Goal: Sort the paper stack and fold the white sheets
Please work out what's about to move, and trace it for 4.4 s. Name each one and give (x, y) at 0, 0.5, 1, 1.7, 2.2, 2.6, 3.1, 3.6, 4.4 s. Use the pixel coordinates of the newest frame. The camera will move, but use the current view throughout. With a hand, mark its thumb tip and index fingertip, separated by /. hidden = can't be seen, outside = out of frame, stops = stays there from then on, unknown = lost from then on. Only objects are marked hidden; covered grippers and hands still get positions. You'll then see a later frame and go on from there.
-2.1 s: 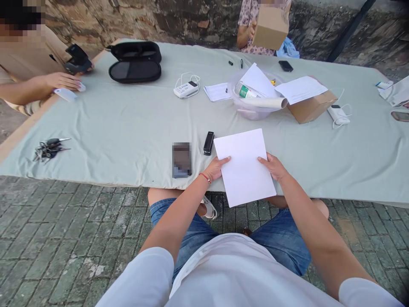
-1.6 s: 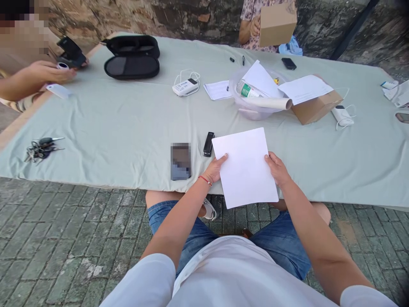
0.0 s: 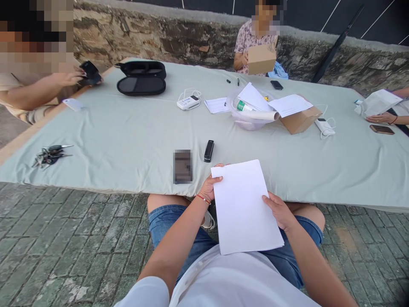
stack of white paper sheets: (245, 206) (246, 206) (242, 207) (238, 207) (241, 208) (240, 208) (237, 211) stops
left hand: (224, 178)/(225, 165) (226, 179)/(229, 174) (225, 179)/(227, 177) (221, 178)/(227, 179) (219, 192)/(222, 191) stops
right hand: (263, 195)/(256, 190) (265, 198)/(258, 191) (262, 196)/(255, 191) (258, 204)/(250, 199) (262, 210)/(255, 199) (263, 208)/(255, 202) (259, 200)/(258, 207) (258, 178)/(255, 181) (250, 173)/(251, 176)

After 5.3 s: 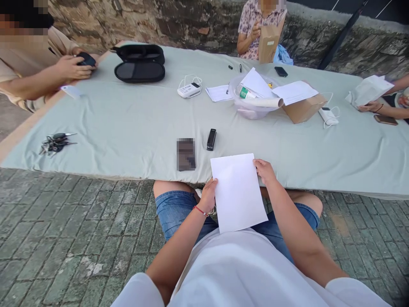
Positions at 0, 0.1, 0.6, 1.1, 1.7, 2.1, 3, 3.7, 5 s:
stack of white paper sheets: (238, 192) (237, 192) (239, 184) (240, 188) (242, 184) (240, 184) (240, 186) stops
left hand: (219, 179)/(221, 178) (219, 179)/(220, 178) (215, 173)/(218, 172) (219, 180)/(222, 179) (215, 173)/(218, 169) (213, 174)/(215, 171) (223, 179)/(226, 178) (223, 179)/(227, 177) (224, 189)/(224, 190)
right hand: (253, 161)/(252, 164) (253, 161)/(251, 166) (258, 171)/(251, 169) (255, 184)/(250, 184) (263, 186)/(256, 184) (261, 188)/(253, 188) (263, 171)/(257, 169) (263, 173)/(257, 169) (260, 188)/(254, 190)

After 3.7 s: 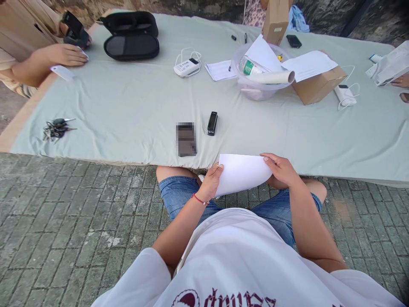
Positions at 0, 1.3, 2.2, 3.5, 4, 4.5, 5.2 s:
stack of white paper sheets: (243, 171) (244, 174) (246, 175) (248, 182) (246, 180) stops
left hand: (224, 165)/(228, 163) (226, 174)/(226, 176) (229, 183)/(230, 186) (228, 191)/(228, 196) (225, 191)/(227, 196) (226, 192)/(228, 195) (227, 190)/(229, 191)
right hand: (266, 158)/(260, 154) (262, 174)/(257, 176) (264, 176)/(259, 175) (270, 158)/(268, 162) (266, 153)/(265, 155) (266, 150)/(265, 155) (263, 178)/(258, 180)

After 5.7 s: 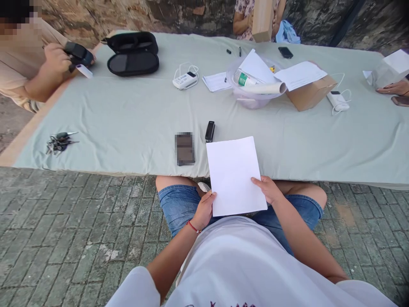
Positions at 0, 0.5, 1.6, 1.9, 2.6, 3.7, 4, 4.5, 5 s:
stack of white paper sheets: (235, 176) (230, 171) (232, 170) (235, 171) (234, 174) (235, 175) (236, 182) stops
left hand: (218, 194)/(220, 190) (215, 188)/(216, 186) (201, 150)/(205, 148) (205, 148)/(207, 148) (208, 149)/(209, 155) (209, 147)/(210, 152) (213, 150)/(212, 143) (214, 157)/(212, 150) (214, 156)/(217, 142)
right hand: (251, 180)/(248, 180) (244, 171)/(242, 171) (246, 171)/(244, 172) (250, 174)/(247, 174) (250, 177)/(245, 178) (252, 179)/(247, 178) (253, 182)/(248, 181) (253, 185)/(249, 186) (253, 186)/(247, 186)

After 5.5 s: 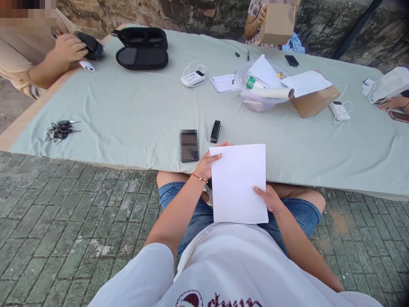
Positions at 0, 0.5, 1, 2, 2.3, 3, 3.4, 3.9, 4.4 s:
stack of white paper sheets: (239, 183) (240, 183) (239, 182) (237, 181) (235, 179) (232, 173) stops
left hand: (223, 156)/(227, 143) (224, 155)/(229, 149) (219, 156)/(221, 159) (218, 156)/(219, 156) (216, 157)/(217, 156) (212, 155)/(212, 155) stops
right hand: (254, 188)/(249, 186) (256, 187)/(250, 184) (254, 183)/(249, 184) (254, 180)/(249, 180) (251, 176)/(246, 176) (248, 170)/(245, 171) (247, 169)/(244, 169) (247, 173)/(243, 172) (249, 172)/(244, 174)

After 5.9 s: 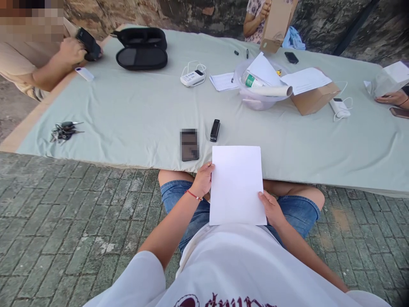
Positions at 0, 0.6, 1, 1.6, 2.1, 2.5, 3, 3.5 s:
stack of white paper sheets: (237, 184) (237, 184) (238, 178) (240, 177) (239, 176) (240, 176) (240, 181) (237, 178)
right hand: (260, 193)/(253, 191) (259, 200)/(252, 199) (261, 197)/(254, 194) (263, 196)/(258, 197) (263, 195)/(259, 197) (264, 193)/(260, 197) (265, 189)/(260, 192) (261, 183)/(255, 186)

